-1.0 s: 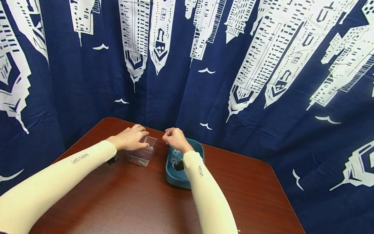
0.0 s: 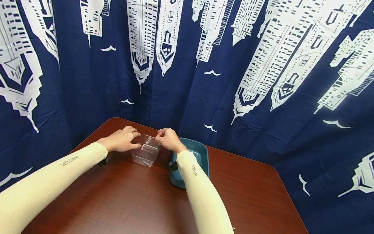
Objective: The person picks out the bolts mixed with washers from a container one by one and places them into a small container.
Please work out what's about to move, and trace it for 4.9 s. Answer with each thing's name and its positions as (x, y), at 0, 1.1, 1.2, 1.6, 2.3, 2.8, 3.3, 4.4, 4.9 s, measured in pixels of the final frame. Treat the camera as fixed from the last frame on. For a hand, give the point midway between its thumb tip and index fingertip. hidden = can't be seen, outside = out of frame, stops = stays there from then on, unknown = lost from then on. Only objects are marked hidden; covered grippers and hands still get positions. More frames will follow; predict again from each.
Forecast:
small silver bolt: hidden (152, 141) (152, 141) (145, 160) (145, 160) (145, 160) (145, 160) (145, 160) hidden
right hand: (161, 140) (157, 143) (157, 143) (157, 142) (167, 143) (176, 143) (186, 144) (192, 148) (192, 150)

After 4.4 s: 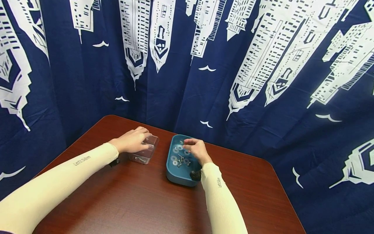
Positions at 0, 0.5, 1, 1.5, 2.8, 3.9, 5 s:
left hand: (155, 141) (169, 144) (178, 150) stops
right hand: (187, 144) (188, 146) (186, 150) (184, 154) stops

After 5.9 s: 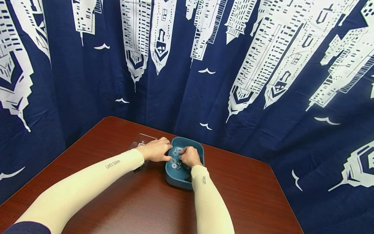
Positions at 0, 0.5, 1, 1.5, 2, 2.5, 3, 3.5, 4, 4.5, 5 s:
small silver bolt: hidden hidden (181, 154) (181, 154) (182, 152) (181, 148) (179, 144) (176, 142) (173, 140) (170, 141) (164, 140)
left hand: (175, 153) (176, 153) (176, 153) (176, 153) (176, 153) (176, 153) (172, 147) (163, 141) (152, 137) (144, 136) (139, 136)
right hand: (184, 156) (184, 154) (185, 152) (185, 151) (186, 148) (186, 144) (184, 141) (182, 138) (178, 137) (174, 135) (168, 134)

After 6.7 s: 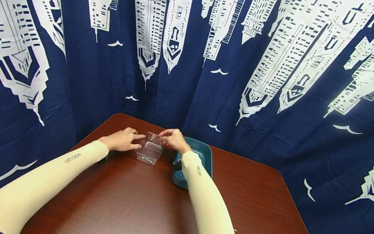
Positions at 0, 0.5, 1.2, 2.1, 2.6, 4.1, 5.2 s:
small silver bolt: (160, 140) (149, 154) (149, 154) (149, 154) (149, 154) hidden hidden
left hand: (147, 141) (147, 142) (147, 141) (151, 141) (158, 141) (186, 152) (185, 153)
right hand: (164, 137) (168, 137) (179, 140) (190, 145) (195, 150) (199, 161) (196, 165)

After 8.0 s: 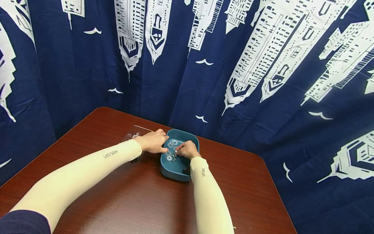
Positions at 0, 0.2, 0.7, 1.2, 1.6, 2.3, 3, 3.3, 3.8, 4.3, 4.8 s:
small silver bolt: (176, 152) (176, 152) (175, 152) (176, 151) (176, 149) (176, 145) (175, 141) (174, 138) (171, 136) (166, 134) (159, 132)
left hand: (172, 144) (172, 144) (172, 144) (172, 144) (172, 144) (172, 143) (162, 135) (156, 134) (147, 131) (140, 130) (135, 130)
right hand: (180, 153) (180, 152) (180, 152) (180, 151) (179, 149) (180, 146) (178, 141) (177, 138) (174, 135) (169, 132) (162, 131)

